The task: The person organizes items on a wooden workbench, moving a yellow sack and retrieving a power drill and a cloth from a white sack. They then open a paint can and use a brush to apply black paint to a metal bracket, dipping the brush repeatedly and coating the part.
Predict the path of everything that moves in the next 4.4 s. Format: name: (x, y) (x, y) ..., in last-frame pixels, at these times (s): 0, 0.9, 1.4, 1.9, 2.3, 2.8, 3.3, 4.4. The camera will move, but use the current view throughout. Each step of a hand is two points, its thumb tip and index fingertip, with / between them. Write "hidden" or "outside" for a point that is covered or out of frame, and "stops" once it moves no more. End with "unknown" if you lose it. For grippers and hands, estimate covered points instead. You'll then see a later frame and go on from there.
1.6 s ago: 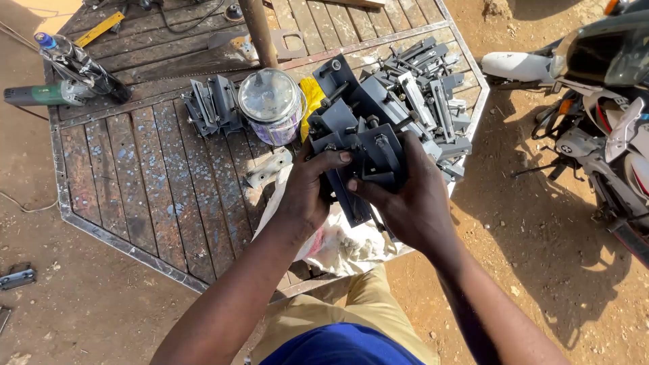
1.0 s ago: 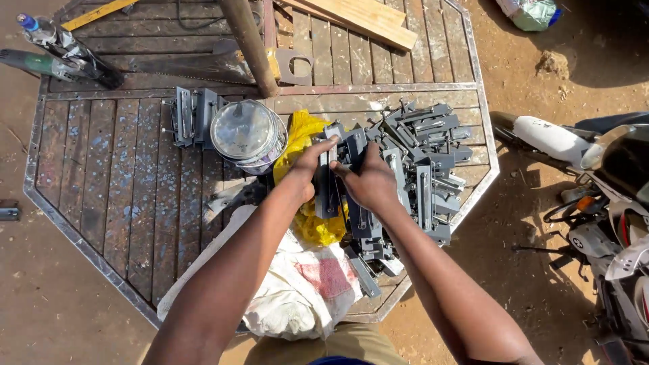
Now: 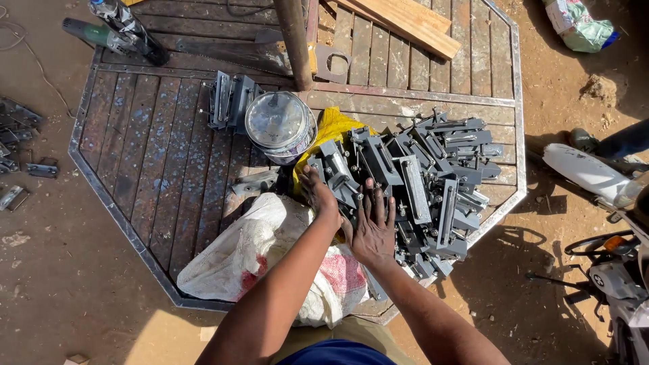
large bunch of dark metal brackets: (343, 177) (328, 182) (327, 172) stops
small stack of dark metal brackets: (232, 102) (232, 102) (232, 102) (223, 101) (248, 107) (229, 116) (202, 147) (335, 183)
left hand: (306, 161)/(300, 174) (332, 167)/(305, 176) (228, 151)/(233, 154) (175, 115)/(177, 120) (201, 95)/(205, 108) (199, 108)/(205, 120) (180, 145)/(175, 144) (311, 177)/(304, 156)
right hand: (341, 216)/(359, 191) (346, 244)/(353, 239) (244, 189)/(247, 186) (202, 91)/(235, 96) (236, 84)/(268, 102) (212, 75)/(243, 103) (185, 119)/(187, 129) (345, 168)/(349, 165)

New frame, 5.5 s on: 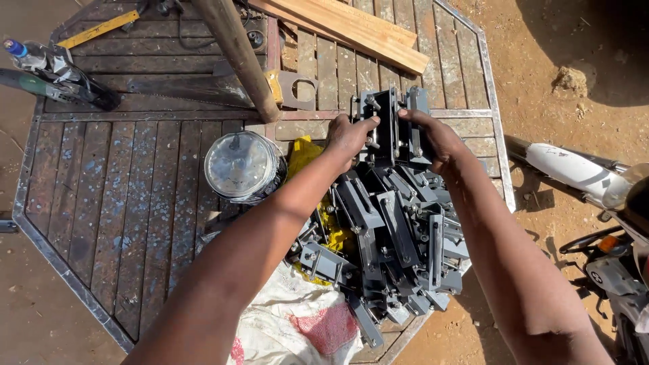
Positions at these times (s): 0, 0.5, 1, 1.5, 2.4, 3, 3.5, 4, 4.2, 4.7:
large bunch of dark metal brackets: (302, 216) (302, 216) (302, 216) (302, 216) (306, 220) (315, 220) (316, 219) (326, 219) (323, 219) (340, 208)
small stack of dark metal brackets: (392, 126) (381, 134) (379, 142) stops
paint can with purple label: (243, 168) (243, 168) (250, 167) (232, 145) (184, 124) stops
silver metal plate with two holes: (226, 231) (226, 231) hidden hidden (253, 228) (209, 212) (92, 144) (88, 152) stops
left hand: (375, 115)/(350, 118) (371, 134)/(358, 134) (284, 169)/(218, 164) (265, 164)/(204, 125) (236, 240)/(231, 229) (200, 232)/(192, 220) (99, 142)/(48, 135) (303, 233)/(298, 218) (297, 227)/(307, 222) (296, 256)/(309, 235)
right hand: (411, 108)/(409, 115) (382, 128)/(398, 110) (387, 126)/(399, 118) (403, 116)/(418, 112) (285, 256)/(309, 233) (308, 248)/(325, 235) (308, 246)/(325, 237) (314, 245)/(336, 226) (297, 257)/(340, 223) (321, 248)/(357, 208)

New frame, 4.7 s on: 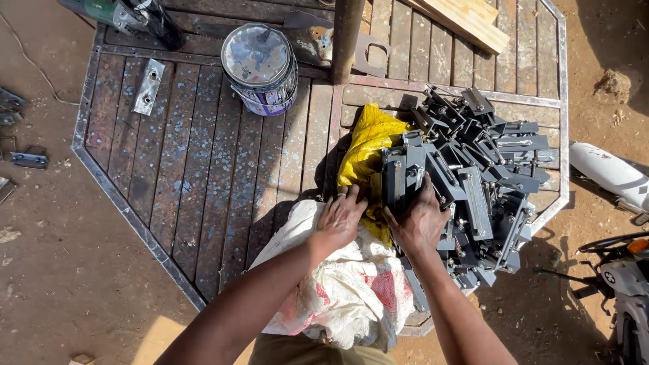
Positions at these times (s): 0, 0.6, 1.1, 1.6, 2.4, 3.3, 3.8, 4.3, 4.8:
large bunch of dark metal brackets: (406, 174) (410, 176) (392, 169) hidden hidden hidden hidden hidden hidden
yellow woven sack: (369, 157) (371, 155) (312, 183) (289, 196) (300, 194) (182, 177) (173, 176) (168, 176) (168, 176)
single dark metal bracket with bolts: hidden hidden (334, 159) (314, 140) hidden hidden hidden hidden hidden
left hand: (355, 216)/(368, 197) (364, 190)/(358, 189) (296, 209)/(280, 214) (271, 235)/(252, 233) (269, 218)/(252, 224) (123, 158)/(92, 159) (85, 167)/(65, 162) (237, 304)/(215, 275) (261, 314)/(260, 293)
right hand: (386, 210)/(430, 174) (387, 205)/(436, 176) (386, 182)/(411, 171) (304, 154)/(339, 134) (339, 231)/(332, 188) (219, 160)/(219, 143) (224, 164)/(242, 147) (381, 257)/(394, 255) (326, 364)/(353, 356)

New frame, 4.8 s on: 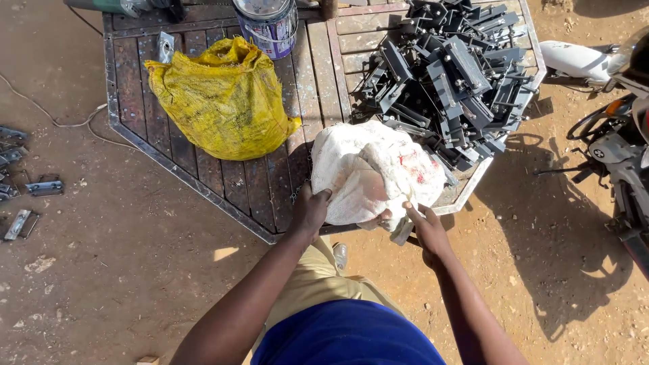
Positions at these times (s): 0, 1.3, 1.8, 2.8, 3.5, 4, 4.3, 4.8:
white woven sack with red patch: (375, 177) (410, 164) (376, 170) (352, 143) (369, 142) (367, 147) (363, 157) (366, 149)
orange power drill with red cord: hidden hidden (338, 179) (338, 179) (338, 179) (331, 172) (332, 176) (361, 159)
left hand: (332, 189)/(324, 184) (431, 179)/(425, 198) (369, 195)/(348, 128) (299, 150)/(283, 113) (326, 134)/(316, 133) (309, 152)/(308, 153) (313, 154)/(315, 155) (306, 134)/(312, 144)
right hand: (402, 196)/(416, 206) (571, 161)/(546, 168) (432, 181)/(425, 185) (334, 135)/(360, 105) (389, 95)/(367, 98) (346, 168)/(349, 128) (349, 176)/(330, 144) (359, 152)/(355, 125)

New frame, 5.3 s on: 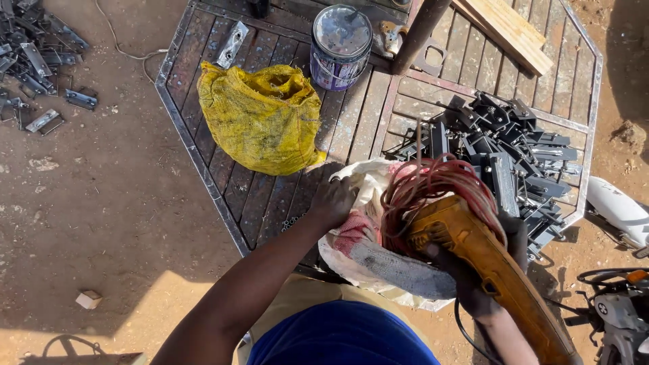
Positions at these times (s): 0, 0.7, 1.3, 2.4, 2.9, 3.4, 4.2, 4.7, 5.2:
white woven sack with red patch: (377, 233) (382, 231) (390, 221) (390, 221) (390, 221) (390, 221) (390, 221) (382, 225) (369, 240)
orange power drill with red cord: (461, 238) (582, 156) (480, 136) outside outside (290, 4) (283, 32) stops
left hand: (351, 198)/(348, 199) (377, 281)/(380, 254) (397, 225)/(371, 141) (183, 7)/(209, 2) (250, 23)/(260, 31) (284, 26)/(289, 43) (266, 21)/(261, 9) (361, 258)/(364, 253) (336, 256)/(360, 232)
right hand: (442, 231)/(483, 210) outside (517, 111)/(510, 91) outside (317, 77)/(288, 76) (339, 175)/(319, 174) (351, 189)/(350, 192) (374, 265)/(373, 266) (362, 284)/(365, 268)

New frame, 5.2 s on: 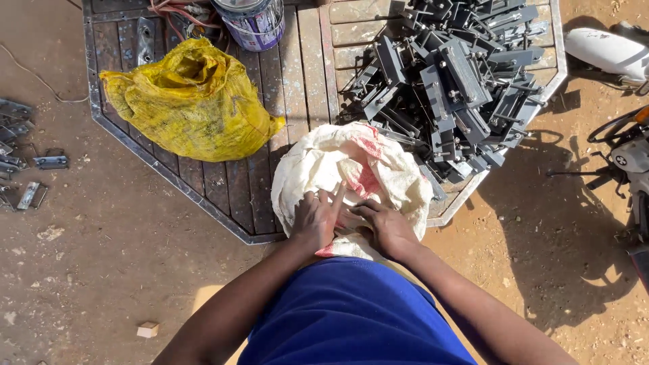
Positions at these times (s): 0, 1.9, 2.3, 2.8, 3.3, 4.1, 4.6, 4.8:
white woven sack with red patch: (352, 188) (363, 220) (340, 240) (340, 240) (385, 165) (385, 167) (383, 175) (389, 184)
pink and blue striped woven cloth: hidden (549, 73) (504, 94) (256, 147) (227, 165) (245, 167) (221, 163) (198, 170)
left hand: (328, 215)/(341, 183) (340, 183)/(334, 174) (358, 177)/(383, 160) (255, 175)/(270, 169) (239, 197)/(247, 182) (253, 201)/(251, 178) (246, 202)/(244, 177) (233, 204)/(232, 178)
right hand: (359, 230)/(357, 215) outside (492, 179)/(519, 166) (371, 223)/(375, 209) (382, 152)/(387, 155) (381, 153)/(392, 167) (378, 157)/(381, 176) (385, 176)/(405, 164)

